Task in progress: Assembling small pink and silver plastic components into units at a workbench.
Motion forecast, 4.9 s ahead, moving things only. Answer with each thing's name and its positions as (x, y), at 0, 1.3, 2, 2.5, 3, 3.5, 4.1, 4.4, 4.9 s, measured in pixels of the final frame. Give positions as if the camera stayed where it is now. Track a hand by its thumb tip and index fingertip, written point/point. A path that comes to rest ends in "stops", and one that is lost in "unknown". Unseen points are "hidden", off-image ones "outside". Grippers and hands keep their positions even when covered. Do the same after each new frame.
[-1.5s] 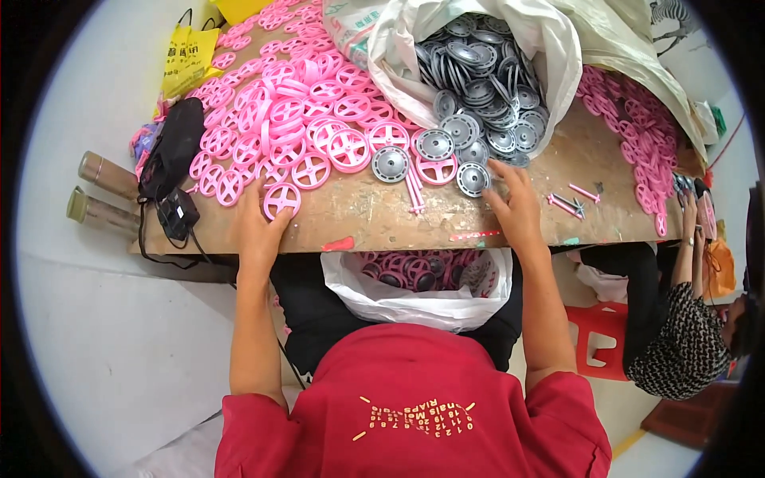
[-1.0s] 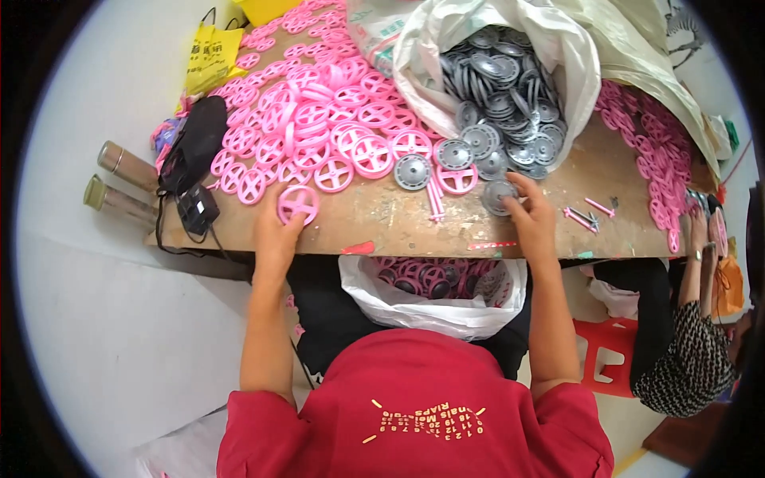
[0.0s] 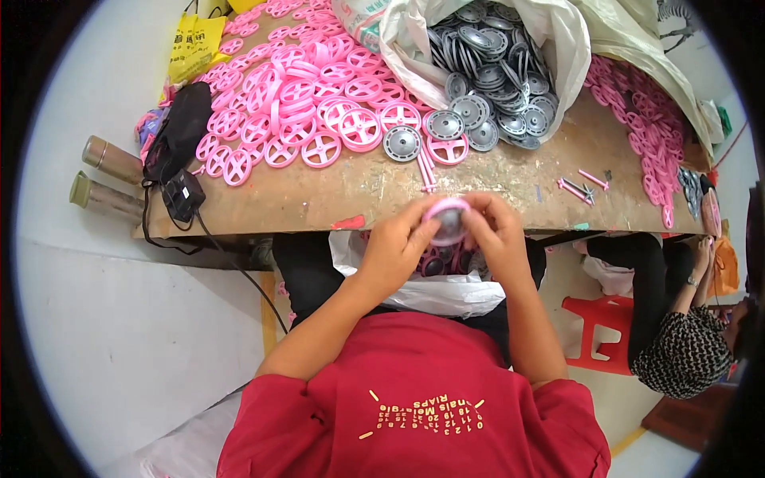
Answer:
pink plastic wheel: (361, 129) (433, 176) (433, 192) (442, 215) hidden hidden hidden hidden hidden
silver hubcap: (443, 124) (450, 163) (433, 194) (442, 216) hidden hidden hidden hidden hidden
pink plastic wheel: (342, 115) (342, 115) (342, 115) (342, 115) (342, 115) (344, 110) (435, 188) (438, 235) hidden
silver hubcap: (402, 143) (402, 143) (402, 143) (402, 143) (402, 143) (409, 136) (435, 189) (439, 237) hidden
left hand: (436, 223)/(440, 200) (413, 181)/(434, 167) (415, 188)/(417, 172) (429, 222)/(430, 195) (402, 220)/(401, 202) (345, 131)/(347, 122) (423, 189)/(426, 168) (429, 245)/(433, 208) (409, 143)/(408, 131)
right hand: (464, 217)/(461, 209) (467, 159)/(458, 158) (457, 187)/(450, 176) (458, 221)/(457, 208) (422, 161)/(422, 133) (426, 144)/(423, 122) (452, 182)/(448, 171) (454, 239)/(454, 219) (491, 121)/(493, 110)

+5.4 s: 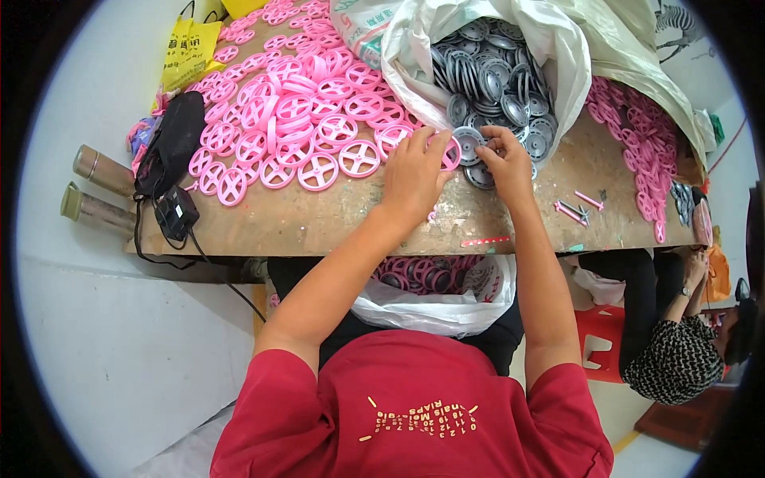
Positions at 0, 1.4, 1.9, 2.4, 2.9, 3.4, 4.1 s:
pink plastic wheel: (442, 153) (451, 232) hidden hidden hidden hidden hidden
silver hubcap: (467, 145) (452, 237) hidden hidden hidden hidden hidden
pink plastic wheel: (394, 141) (394, 141) (394, 141) (416, 144) (447, 204) (440, 238) hidden
silver hubcap: hidden (485, 153) (486, 151) (492, 143) (450, 209) (443, 240) hidden
left hand: (447, 172)/(446, 133) (438, 231)/(446, 208) (414, 218)/(414, 197) (407, 164)/(402, 158) (437, 209)/(437, 184) (431, 234)/(434, 210) (432, 166)/(431, 156)
right hand: (477, 151)/(481, 135) (468, 226)/(462, 213) (488, 170)/(494, 154) (505, 155)/(507, 141) (467, 195)/(460, 181) (467, 219)/(466, 205) (481, 182)/(489, 167)

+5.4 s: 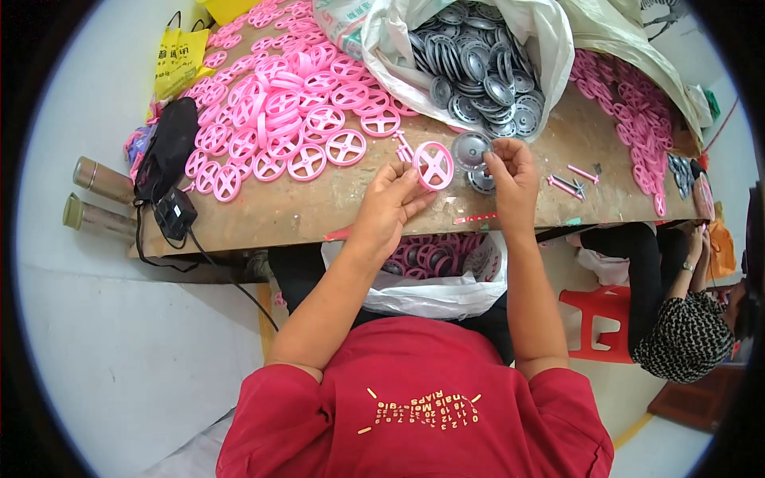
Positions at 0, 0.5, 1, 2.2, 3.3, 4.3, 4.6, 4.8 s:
pink plastic wheel: (433, 165) (434, 191) (440, 217) hidden hidden hidden hidden hidden
silver hubcap: (471, 149) (435, 192) (440, 217) hidden hidden hidden hidden hidden
pink plastic wheel: (345, 147) (345, 147) (345, 147) (437, 191) hidden hidden hidden hidden
silver hubcap: (482, 178) (482, 178) (482, 178) (436, 193) hidden hidden hidden hidden
pink plastic wheel: (306, 161) (306, 161) (306, 161) (306, 161) (325, 156) (409, 234) hidden hidden
silver hubcap: hidden hidden hidden (513, 144) (507, 137) (409, 235) hidden hidden
left hand: (413, 167)/(419, 166) (423, 189)/(424, 171) (434, 230)/(429, 196) (423, 189)/(428, 174) (331, 176)/(325, 168) (398, 228)/(403, 212) (350, 178)/(347, 160) (328, 135)/(326, 121)
right hand: (487, 156)/(493, 146) (458, 184)/(455, 174) (456, 223)/(456, 206) (457, 185)/(455, 176) (514, 151)/(517, 137) (463, 174)/(458, 164) (500, 106)/(513, 90) (500, 119)/(506, 106)

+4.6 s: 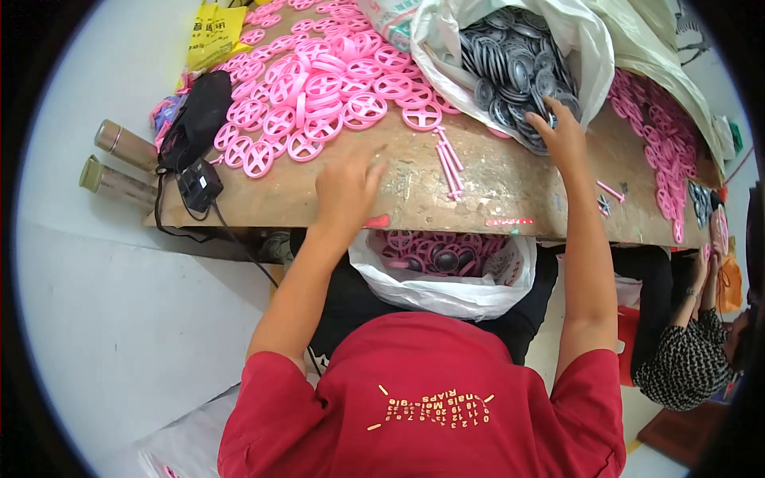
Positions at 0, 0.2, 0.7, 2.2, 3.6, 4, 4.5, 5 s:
pink plastic wheel: (366, 106) (366, 108) (411, 137) (460, 221) hidden hidden hidden hidden
silver hubcap: hidden hidden (484, 195) (457, 222) hidden hidden hidden hidden
pink plastic wheel: hidden hidden (361, 114) (361, 114) (385, 136) (399, 144) (476, 186) (478, 210)
silver hubcap: hidden hidden (522, 178) (522, 178) (522, 178) (536, 188) (510, 192) (495, 221)
silver hubcap: hidden hidden (522, 140) (515, 160) stops
left hand: (385, 167)/(384, 149) (365, 122)/(364, 108) (398, 153)/(397, 149) (452, 226)/(456, 201) (379, 125)/(377, 95) (389, 151)/(384, 137) (465, 189)/(460, 173) (464, 203)/(468, 187)
right hand: (536, 112)/(549, 99) (536, 126)/(542, 113) (541, 149)/(546, 129) (481, 207)/(477, 197) (517, 169)/(519, 139) (526, 195)/(536, 173) (510, 195)/(514, 170) (493, 204)/(488, 191)

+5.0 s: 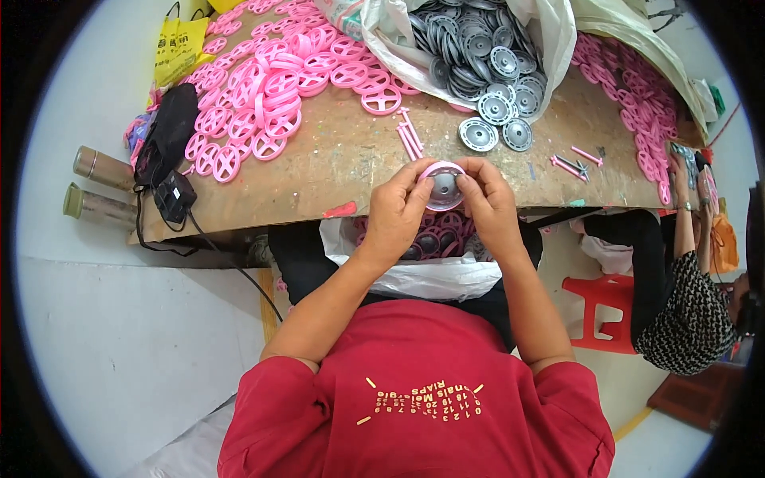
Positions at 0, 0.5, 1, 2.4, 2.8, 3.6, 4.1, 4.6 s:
pink plastic wheel: (282, 121) (282, 121) (321, 110) (427, 203) (417, 221) hidden hidden hidden
silver hubcap: (516, 134) (517, 136) (518, 134) (426, 204) (417, 221) hidden hidden hidden
pink plastic wheel: hidden hidden (340, 130) (361, 121) (361, 121) (413, 149) (432, 169) (425, 214)
silver hubcap: (478, 134) (478, 134) (478, 134) (478, 134) (478, 134) (428, 141) (431, 170) (424, 215)
left hand: (429, 181)/(432, 164) (330, 158)/(324, 142) (330, 152)/(326, 141) (415, 193)/(420, 176) (407, 214)/(409, 194) (402, 153)/(400, 137) (418, 174)/(418, 155) (420, 230)/(419, 192)
right hand: (459, 179)/(453, 167) (516, 142)/(529, 117) (523, 139)/(525, 127) (444, 193)/(443, 188) (459, 186)/(461, 170) (451, 148)/(454, 131) (448, 163)/(445, 154) (441, 222)/(440, 196)

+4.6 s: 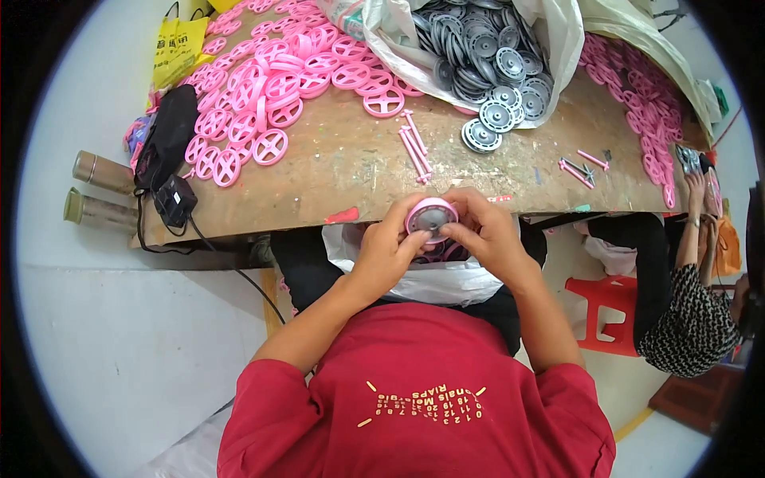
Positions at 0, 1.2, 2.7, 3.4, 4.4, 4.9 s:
pink plastic wheel: (384, 100) (421, 146) hidden hidden hidden hidden
silver hubcap: (480, 135) (447, 138) hidden hidden hidden hidden
pink plastic wheel: hidden (375, 85) (375, 85) (390, 143) (398, 142) (432, 170)
silver hubcap: hidden (479, 126) (481, 130) (436, 130) (427, 143) (432, 173)
left hand: (426, 235)/(426, 196) (425, 167)/(422, 155) (374, 116)/(374, 105) (390, 167)/(385, 156) (397, 153)/(384, 122) (416, 171)/(418, 150)
right hand: (448, 227)/(447, 201) (470, 133)/(466, 133) (480, 141)/(489, 121) (455, 130)/(457, 112) (445, 144)/(441, 122) (451, 162)/(444, 151)

